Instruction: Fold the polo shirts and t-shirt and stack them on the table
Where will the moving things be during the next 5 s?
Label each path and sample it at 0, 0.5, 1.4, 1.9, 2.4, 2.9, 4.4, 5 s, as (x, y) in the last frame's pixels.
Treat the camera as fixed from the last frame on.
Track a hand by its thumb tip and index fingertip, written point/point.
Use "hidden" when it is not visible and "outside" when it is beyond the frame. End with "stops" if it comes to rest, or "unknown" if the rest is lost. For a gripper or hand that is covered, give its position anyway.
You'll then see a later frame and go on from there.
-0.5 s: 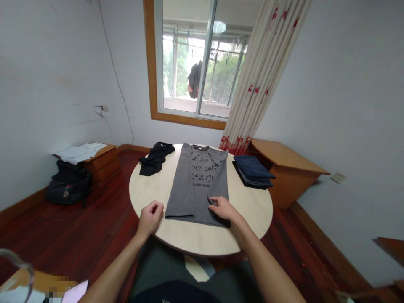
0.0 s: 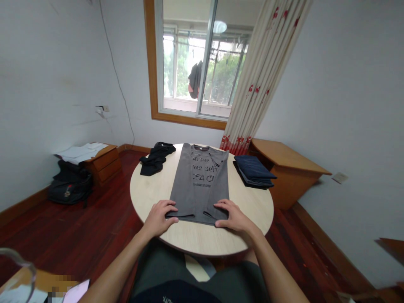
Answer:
gray printed t-shirt: (201, 183) (201, 184) (201, 190) (201, 195) stops
left hand: (176, 219)/(177, 212) (177, 213)/(176, 216) (173, 228)/(170, 233) (193, 171)/(188, 178) (193, 156)/(188, 157) (191, 151)/(190, 153) (197, 152)/(195, 150) (193, 189)/(192, 182)
right hand: (216, 224)/(214, 206) (218, 223)/(217, 218) (220, 234)/(220, 235) (220, 174)/(220, 178) (226, 173)/(224, 179) (224, 175)/(223, 179) (223, 176)/(221, 180) (224, 178)/(223, 180)

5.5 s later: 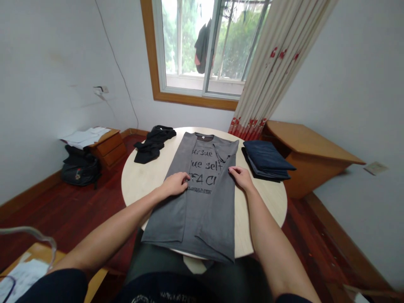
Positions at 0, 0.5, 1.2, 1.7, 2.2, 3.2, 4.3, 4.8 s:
left hand: (186, 185)/(190, 181) (164, 246)/(167, 227) (154, 234)/(161, 233) (156, 240)/(163, 230) (179, 225)/(180, 228) (179, 210)/(184, 192) (185, 213)/(190, 197) (217, 194)/(221, 192)
right hand: (228, 170)/(228, 170) (229, 171)/(228, 170) (230, 180)/(231, 181) (230, 180)/(230, 182) (230, 180)/(230, 181) (230, 180)/(229, 181) (230, 180)/(228, 182) (229, 171)/(229, 171)

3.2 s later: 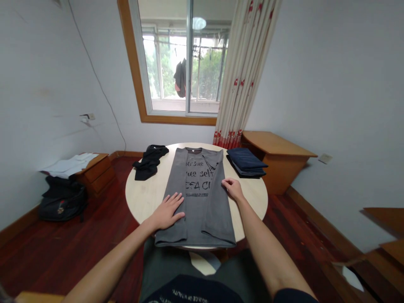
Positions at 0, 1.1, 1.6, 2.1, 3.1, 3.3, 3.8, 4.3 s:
left hand: (185, 213)/(186, 198) (191, 214)/(192, 201) (214, 194)/(217, 192) (215, 205)/(218, 203) (218, 204)/(225, 204) (213, 202)/(219, 204) (210, 205)/(215, 207) (209, 197)/(215, 197)
right hand: (222, 182)/(222, 183) (222, 182)/(221, 184) (220, 175)/(220, 175) (219, 157)/(219, 157) (209, 153)/(207, 153) (206, 154)/(205, 155) (200, 155)/(202, 152) (199, 158)/(204, 154)

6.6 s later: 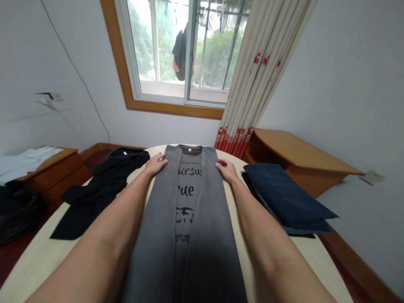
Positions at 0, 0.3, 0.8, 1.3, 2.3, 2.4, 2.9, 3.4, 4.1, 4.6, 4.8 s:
gray printed t-shirt: (185, 221) (183, 220) (184, 223) (180, 263) (182, 290) (181, 290) (180, 284) (182, 283) (185, 249) (187, 243) (187, 242)
left hand: (167, 161)/(166, 155) (167, 174)/(166, 166) (159, 217)/(160, 201) outside outside outside outside outside outside/(177, 284) outside/(136, 272) (121, 282)/(143, 256)
right hand: (216, 164)/(216, 160) (212, 179)/(212, 173) (218, 223)/(217, 209) outside outside outside outside outside outside/(202, 261) (254, 270)/(239, 243) (247, 253)/(233, 232)

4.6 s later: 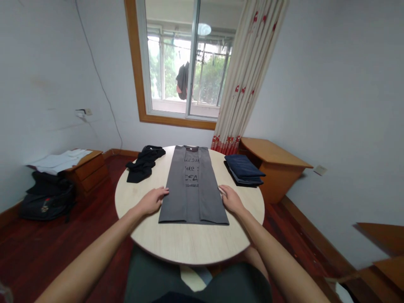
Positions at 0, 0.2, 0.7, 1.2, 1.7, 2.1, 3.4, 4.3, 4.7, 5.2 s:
gray printed t-shirt: (193, 183) (193, 186) (192, 198) (194, 180) (192, 184) (193, 206) stops
left hand: (162, 202)/(170, 194) (165, 196)/(172, 190) (164, 205)/(170, 205) (172, 164)/(172, 167) (169, 198)/(167, 190) (168, 202)/(163, 202) (174, 173)/(172, 171) (172, 172)/(169, 168) (172, 171)/(171, 170) (174, 171)/(172, 172)
right hand: (223, 196)/(218, 188) (222, 192)/(216, 186) (220, 206)/(216, 208) (219, 169)/(218, 174) (218, 199)/(221, 195) (223, 211)/(227, 210) (214, 178)/(214, 174) (218, 176)/(218, 171) (214, 175)/(214, 174) (216, 173)/(215, 170)

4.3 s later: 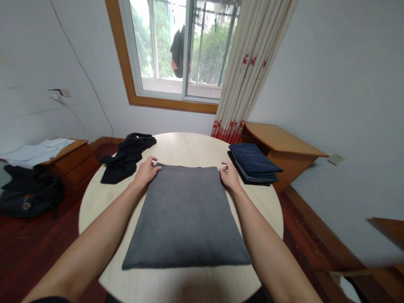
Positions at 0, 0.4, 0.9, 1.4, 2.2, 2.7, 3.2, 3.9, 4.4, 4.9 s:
gray printed t-shirt: (187, 215) (188, 215) (188, 214) (187, 216) (187, 215) (188, 211) (190, 183) (188, 182) (190, 183) (191, 174)
left hand: (161, 166)/(158, 161) (162, 166)/(160, 163) (163, 166)/(162, 167) (177, 175)/(177, 167) (163, 175)/(155, 173) unknown
right hand: (221, 170)/(221, 164) (215, 170)/(216, 167) (218, 167)/(217, 163) (206, 176)/(206, 165) (216, 181)/(223, 177) (219, 191)/(225, 195) (217, 169)/(217, 165) (214, 177)/(216, 173) (226, 195)/(218, 176) (226, 181)/(222, 178)

